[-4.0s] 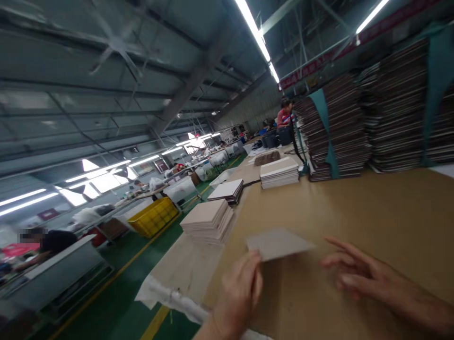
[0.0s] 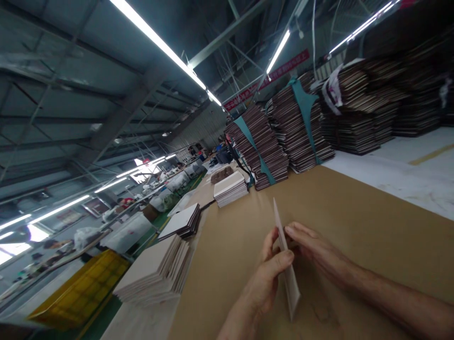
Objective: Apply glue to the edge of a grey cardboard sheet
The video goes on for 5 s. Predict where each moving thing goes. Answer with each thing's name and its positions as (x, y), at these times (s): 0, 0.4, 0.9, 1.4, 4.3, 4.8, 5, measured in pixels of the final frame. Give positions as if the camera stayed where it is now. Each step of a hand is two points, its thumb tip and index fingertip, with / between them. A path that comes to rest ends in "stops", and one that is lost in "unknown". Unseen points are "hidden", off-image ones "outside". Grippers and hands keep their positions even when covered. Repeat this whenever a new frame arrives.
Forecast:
grey cardboard sheet: (287, 263) (289, 260) (287, 256) (287, 265) hidden (279, 236) (278, 237)
glue bottle with green nozzle: hidden hidden hidden hidden outside outside (413, 227)
left hand: (291, 254)/(281, 229) (294, 257)/(284, 230) (292, 264)/(283, 233) (305, 284)/(274, 240) unknown

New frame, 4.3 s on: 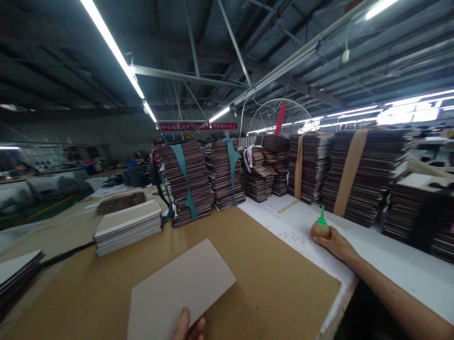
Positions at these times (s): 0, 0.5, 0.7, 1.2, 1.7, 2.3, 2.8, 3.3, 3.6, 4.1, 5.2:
grey cardboard sheet: hidden (190, 293) (190, 293) (184, 291) (189, 286) (196, 284) (197, 285) (204, 290) (205, 291) (210, 290) (217, 291)
glue bottle with green nozzle: (321, 230) (296, 247) (281, 258) (211, 309) outside (199, 318) (198, 331) (204, 298) (203, 306) (205, 291) (214, 248)

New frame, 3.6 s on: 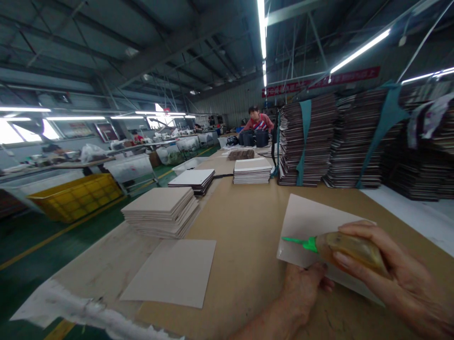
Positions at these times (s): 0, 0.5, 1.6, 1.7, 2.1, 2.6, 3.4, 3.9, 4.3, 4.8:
grey cardboard sheet: (326, 241) (330, 243) (335, 249) (334, 249) (332, 248) (328, 247) (327, 245) (324, 242) stops
glue bottle with green nozzle: (344, 250) (348, 241) (362, 212) (363, 209) (366, 210) (394, 216) (429, 232) (448, 239) outside outside
left hand: (329, 263)/(326, 261) (327, 266)/(325, 264) (327, 265)/(325, 269) (327, 264)/(327, 269) (325, 265)/(324, 271) (324, 263)/(324, 277) (328, 262)/(322, 271) (326, 261)/(320, 267) (326, 260)/(320, 272) (326, 260)/(320, 272)
right hand: (336, 253)/(339, 235) (339, 242)/(342, 228) (354, 211)/(362, 199) (356, 211)/(366, 198) (360, 211)/(364, 199) (376, 213)/(384, 205) (407, 226)/(414, 219) (435, 237)/(439, 231) outside (453, 251)/outside

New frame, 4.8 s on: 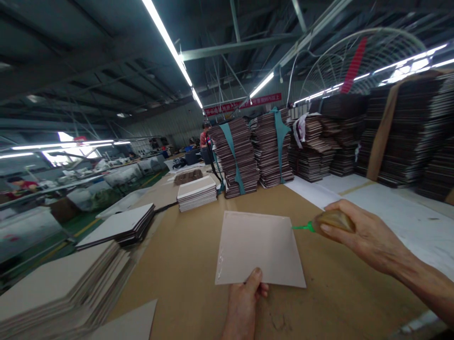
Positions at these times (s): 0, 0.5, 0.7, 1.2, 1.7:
glue bottle with green nozzle: (331, 224) (338, 224) (340, 224) (343, 247) (345, 265)

